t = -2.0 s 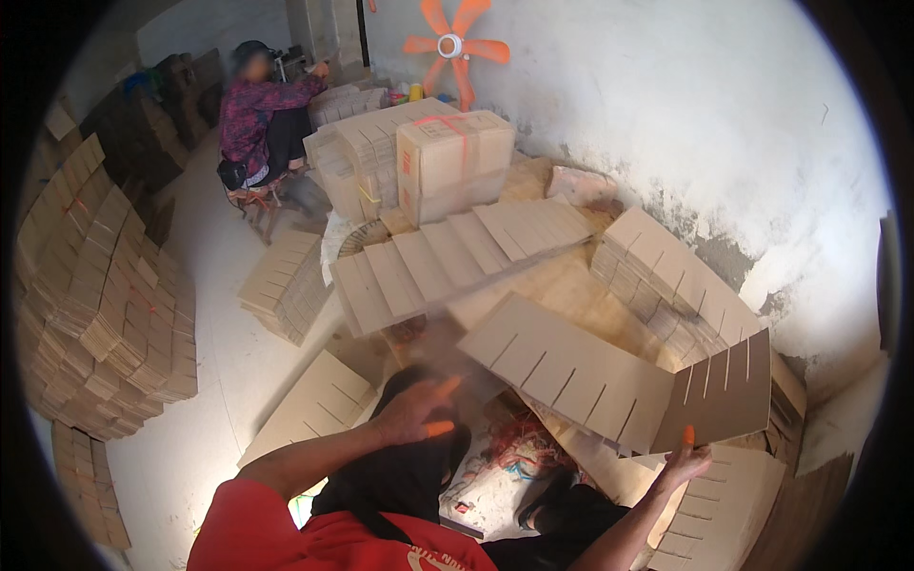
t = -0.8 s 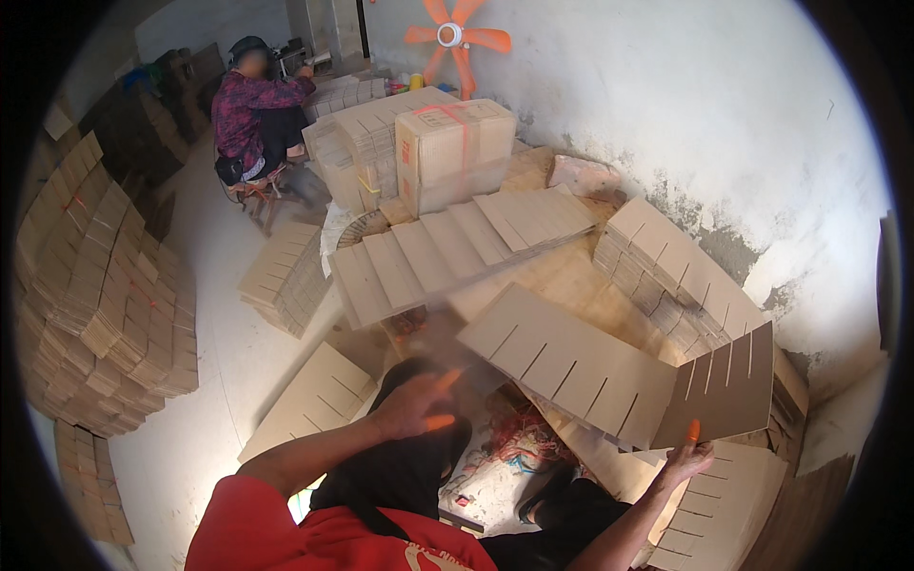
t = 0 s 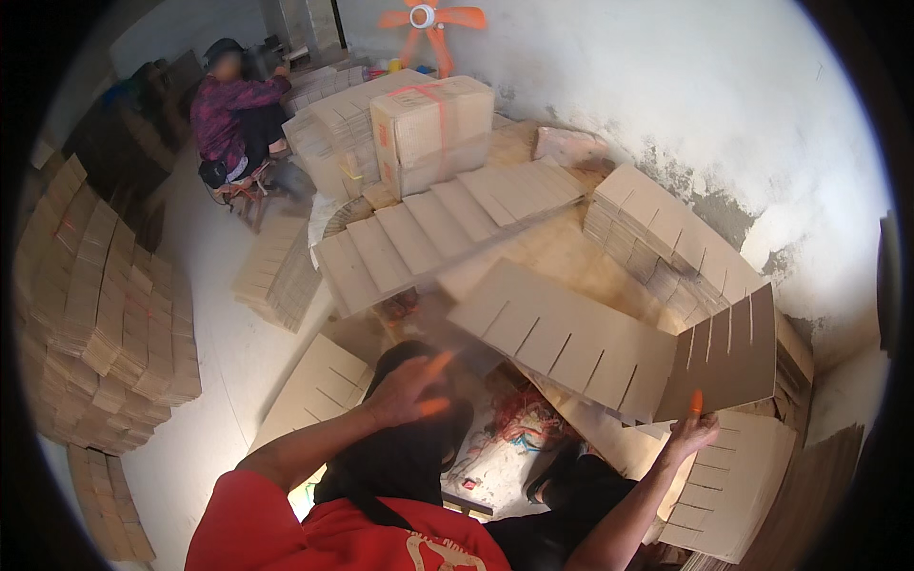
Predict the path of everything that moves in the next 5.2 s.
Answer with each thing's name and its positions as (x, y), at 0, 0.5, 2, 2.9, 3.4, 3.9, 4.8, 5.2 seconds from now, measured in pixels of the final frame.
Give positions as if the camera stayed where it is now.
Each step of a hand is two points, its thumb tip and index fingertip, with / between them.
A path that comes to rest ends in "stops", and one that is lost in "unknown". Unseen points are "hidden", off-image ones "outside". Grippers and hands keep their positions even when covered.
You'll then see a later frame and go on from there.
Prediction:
slotted cardboard partition assembly: (628, 360) (630, 359) (671, 364) (691, 372) (697, 369) (698, 365) (734, 353) (736, 372)
long slotted cardboard strip: (677, 228) (677, 228) (677, 228) (688, 242) (659, 253) (643, 249) (619, 329) (643, 349)
left hand: (442, 406)/(444, 378) (445, 405)/(448, 377) (674, 293)/(690, 264) (703, 256)/(710, 253) (671, 289)/(679, 282) (655, 286)/(665, 278) (630, 383)/(649, 374) (705, 329)/(721, 294)
right hand: (701, 388)/(691, 410) (697, 389)/(689, 406) (711, 382)/(706, 396) (727, 397)/(722, 399) (731, 407)/(730, 398) (730, 396)/(729, 392) (717, 380)/(717, 385) (723, 393)/(721, 396)

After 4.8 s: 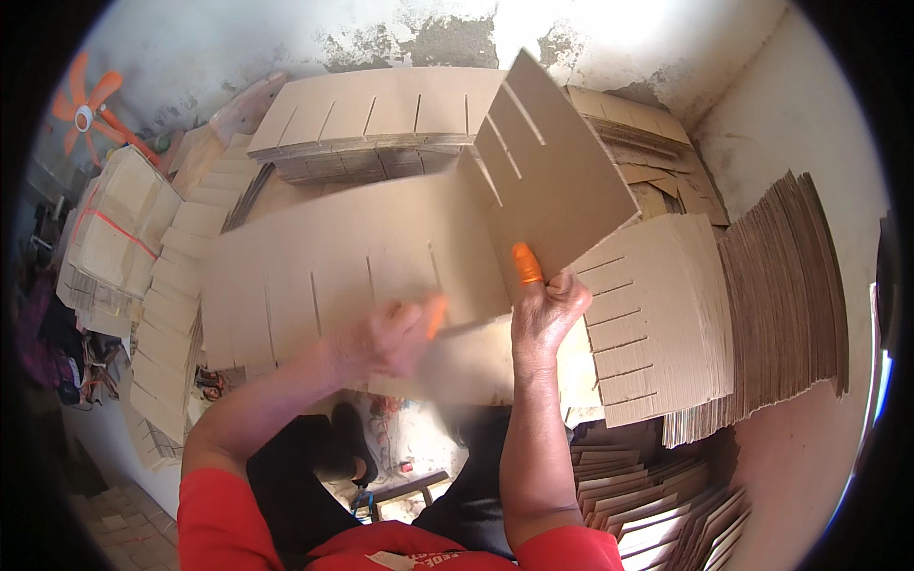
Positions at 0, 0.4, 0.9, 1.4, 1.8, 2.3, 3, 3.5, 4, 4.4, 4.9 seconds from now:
slotted cardboard partition assembly: (528, 200) (554, 217) (564, 213) (561, 211) (556, 208) (552, 196) (536, 196) (519, 206) (533, 203) (547, 194) (569, 211)
long slotted cardboard strip: (364, 271) (397, 276) (431, 257) (412, 255) (411, 257) (412, 280) (392, 308) (383, 327) (392, 321) hidden hidden
long slotted cardboard strip: (386, 107) (386, 107) (412, 104) (402, 99) (369, 127) (364, 157) (348, 181) (316, 210) (348, 208) (359, 246) (428, 247)
left hand: (411, 326)/(425, 303) (469, 193)/(459, 138) (475, 135)/(478, 131) (470, 112)/(476, 107) (436, 149)/(455, 120) (425, 151)/(443, 123) (448, 219)/(462, 198) (437, 235)/(456, 207) (445, 232)/(467, 206) (471, 291)/(489, 271) (470, 140)/(465, 117)
right hand: (524, 251)/(529, 256) (551, 255)/(552, 259) (558, 252)/(555, 273) (557, 254)/(557, 274) (546, 251)/(547, 265) (540, 250)/(540, 268) (525, 243)/(528, 265) (532, 253)/(544, 277) (542, 255)/(555, 281) (547, 249)/(565, 290) (578, 250)/(582, 279)

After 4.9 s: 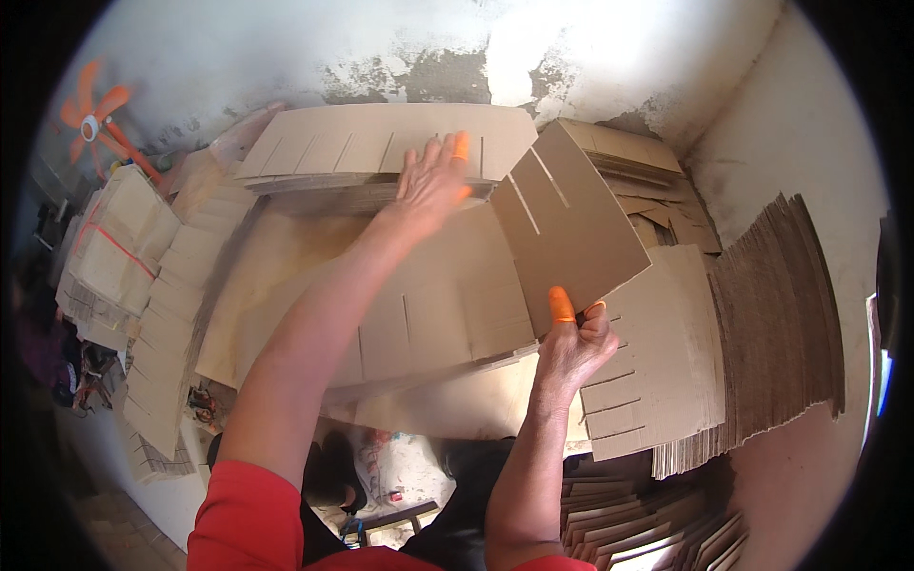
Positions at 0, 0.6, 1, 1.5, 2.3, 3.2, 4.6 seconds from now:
slotted cardboard partition assembly: (550, 250) (549, 243) (545, 242) (558, 239) (570, 233) (547, 235) (492, 207)
long slotted cardboard strip: (400, 293) (404, 294) (397, 293) (399, 321) hidden hidden hidden
long slotted cardboard strip: (386, 141) (386, 138) (371, 151) (382, 184) (415, 307) (411, 303) hidden
long slotted cardboard strip: hidden hidden hidden (417, 94) (353, 181) (357, 138) (341, 274)
left hand: (456, 178)/(451, 154) (442, 145)/(460, 127) (435, 164)/(451, 141) (455, 221)/(478, 189) (426, 197)/(424, 158) (424, 134)/(445, 111) (418, 316)/(437, 271)
right hand: (559, 289)/(563, 317) (554, 290)/(566, 329) (549, 290)/(554, 314) (549, 285)/(558, 319) (583, 292)/(590, 312) (565, 290)/(572, 318) (507, 312)/(559, 272)

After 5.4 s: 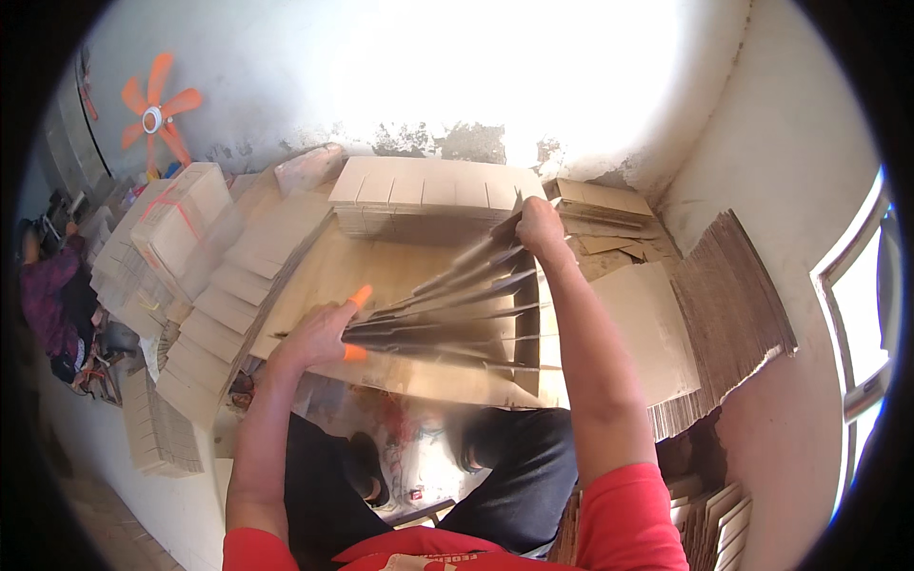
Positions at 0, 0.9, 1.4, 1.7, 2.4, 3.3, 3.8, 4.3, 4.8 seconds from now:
slotted cardboard partition assembly: (464, 317) (440, 310) (441, 314) (450, 317) (456, 313) (443, 305) (426, 309) stops
long slotted cardboard strip: hidden (420, 305) (420, 310) (430, 305) (430, 302) (429, 288) (412, 290) stops
long slotted cardboard strip: hidden (420, 284) (419, 289) (429, 276) (429, 274) (425, 263) (410, 264) (401, 268) (401, 268)
long slotted cardboard strip: hidden (417, 264) (416, 270) (429, 258) (427, 252) (424, 248) (413, 247) (403, 251) (402, 251)
long slotted cardboard strip: hidden (413, 251) (410, 257) (425, 242) (426, 237) (426, 235) (415, 236) (407, 241) (404, 240)
short slotted cardboard divider: (650, 331) (650, 331) (650, 331) (650, 331) (630, 336) (648, 234) (568, 254) (560, 261) (557, 259)
left hand: (356, 357)/(362, 287) (329, 342)/(296, 287) (267, 329)/(279, 311) (259, 302)/(271, 287) (223, 328)/(231, 319) (484, 361)/(486, 335) (490, 352)/(493, 342) stops
right hand: (522, 222)/(523, 215) (576, 368)/(565, 345) (594, 359)/(581, 326) (590, 368)/(589, 331) (661, 359)/(678, 346) (713, 261)/(715, 216) (620, 260)/(614, 210) (610, 264)/(608, 219) (606, 270)/(607, 223)

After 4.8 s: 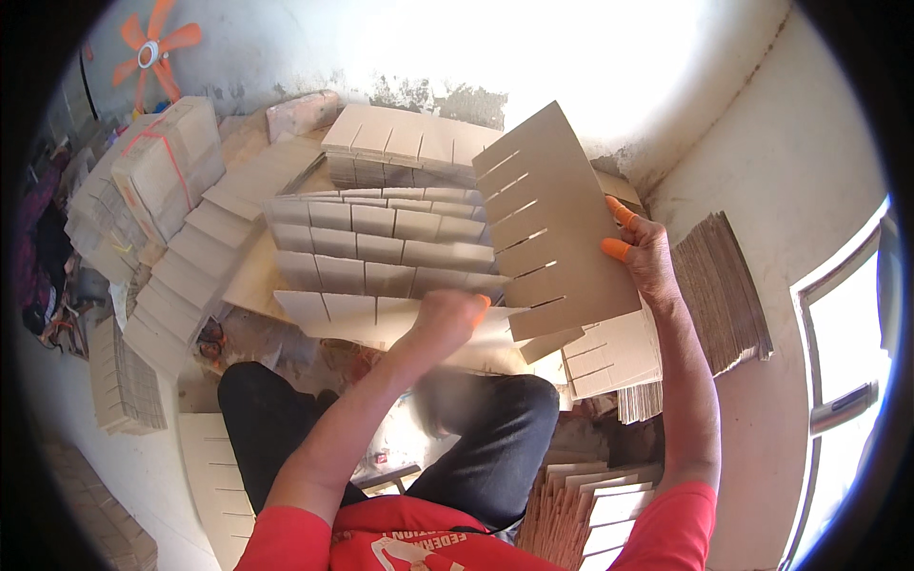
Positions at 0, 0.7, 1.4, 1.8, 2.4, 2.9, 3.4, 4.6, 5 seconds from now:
long slotted cardboard strip: (388, 248) (375, 252) (367, 260) (362, 256) (363, 257) (396, 274) (397, 279) (399, 282) (394, 247)
long slotted cardboard strip: (386, 221) (378, 224) (370, 227) (368, 224) (363, 233) (405, 244) (406, 247) (403, 252) (395, 223)
long slotted cardboard strip: (388, 204) (382, 204) hidden hidden (366, 211) (420, 223) (354, 235) (358, 223) (397, 202)
long slotted cardboard strip: (393, 193) (387, 194) hidden hidden (371, 194) (361, 204) (360, 203) (356, 200) (394, 183)
short slotted cardboard divider: (557, 226) (554, 226) (556, 235) (554, 232) (552, 232) (547, 239) (536, 228) (514, 244) (509, 234)
left hand: (478, 311)/(485, 304) (452, 250)/(456, 248) (444, 215)/(453, 214) (443, 226)/(451, 228) (446, 229)/(451, 229) (434, 189)/(435, 186) (430, 186)/(432, 188) (432, 193)/(430, 185) (487, 299)/(480, 269)
right hand: (604, 243)/(610, 199) (610, 251)/(615, 205) (609, 258)/(616, 210) (609, 259)/(615, 211) (604, 246)/(600, 202) (604, 267)/(606, 237) (597, 265)/(596, 218) (544, 257)/(532, 219) (553, 292)/(558, 228)

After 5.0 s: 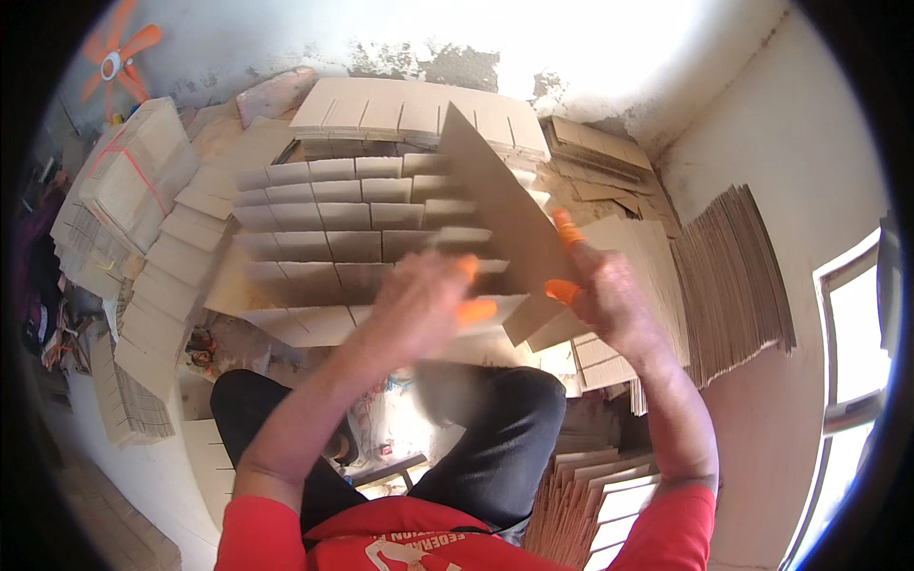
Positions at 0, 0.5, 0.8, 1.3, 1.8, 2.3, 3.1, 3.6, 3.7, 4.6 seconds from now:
slotted cardboard partition assembly: (386, 250) (423, 268) (432, 267) (434, 257) (408, 262) (383, 257) (371, 257) (365, 258) (365, 259) (356, 267)
long slotted cardboard strip: (364, 246) (409, 251) (411, 251) (414, 247) (386, 254) (354, 245) (341, 242) (335, 239) (336, 241) (335, 250)
long slotted cardboard strip: (364, 216) (404, 221) (412, 221) (412, 218) (381, 227) (349, 220) (332, 218) (328, 217) stops
long slotted cardboard strip: (364, 190) (399, 195) (411, 195) (409, 193) (376, 199) (341, 197) (323, 198) stops
long slotted cardboard strip: (360, 167) (397, 173) (407, 173) (409, 169) (373, 176) (335, 176) (315, 177) stops
short slotted cardboard divider: (503, 221) (496, 246) (505, 251) (487, 234) (503, 259) (510, 350) (510, 345) (510, 338) (510, 340) (506, 350)
short slotted cardboard divider: (628, 307) (628, 307) (628, 307) (619, 298) (650, 267) (547, 193) (493, 202) (472, 193) (486, 201) (491, 208)
left hand: (481, 296)/(471, 261) (485, 313)/(484, 304) (516, 329)/(525, 272) (593, 306)/(587, 247) (463, 338)/(463, 300) (435, 319)/(436, 294) (430, 305)/(439, 299) (426, 299)/(438, 293) (427, 301)/(438, 295) (432, 312)/(439, 308)
right hand: (559, 286)/(563, 209) (528, 325)/(518, 273) (616, 298)/(634, 274) (638, 340)/(664, 322) (689, 318)/(700, 313) (644, 239)/(646, 172) (583, 233)/(580, 168) (573, 223)/(568, 160) (572, 225)/(572, 162) (591, 251)/(598, 189)

